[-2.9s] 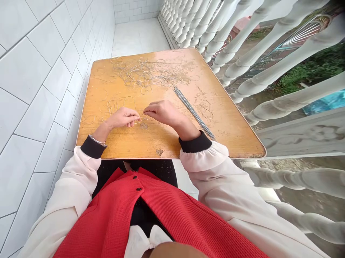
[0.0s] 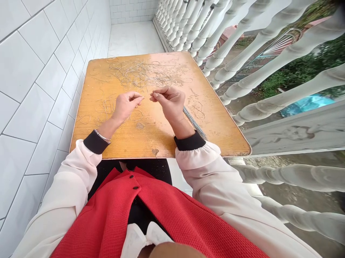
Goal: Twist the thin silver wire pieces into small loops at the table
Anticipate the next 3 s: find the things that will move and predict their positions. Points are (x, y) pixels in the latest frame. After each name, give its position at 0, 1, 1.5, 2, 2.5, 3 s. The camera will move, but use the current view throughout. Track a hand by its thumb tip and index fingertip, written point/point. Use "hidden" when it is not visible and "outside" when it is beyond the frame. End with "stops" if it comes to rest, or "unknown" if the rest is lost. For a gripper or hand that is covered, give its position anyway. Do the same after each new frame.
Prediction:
thin silver wire piece: (147, 97) (144, 102) (143, 103) (140, 113) (141, 109) (141, 107)
left hand: (142, 97)/(142, 101) (136, 103)/(140, 104) (140, 102)/(140, 105) stops
right hand: (150, 90)/(152, 95) (145, 100)/(142, 105) (146, 101)/(143, 105) (146, 101)/(144, 105) (148, 100)/(145, 103) (145, 101)/(142, 103)

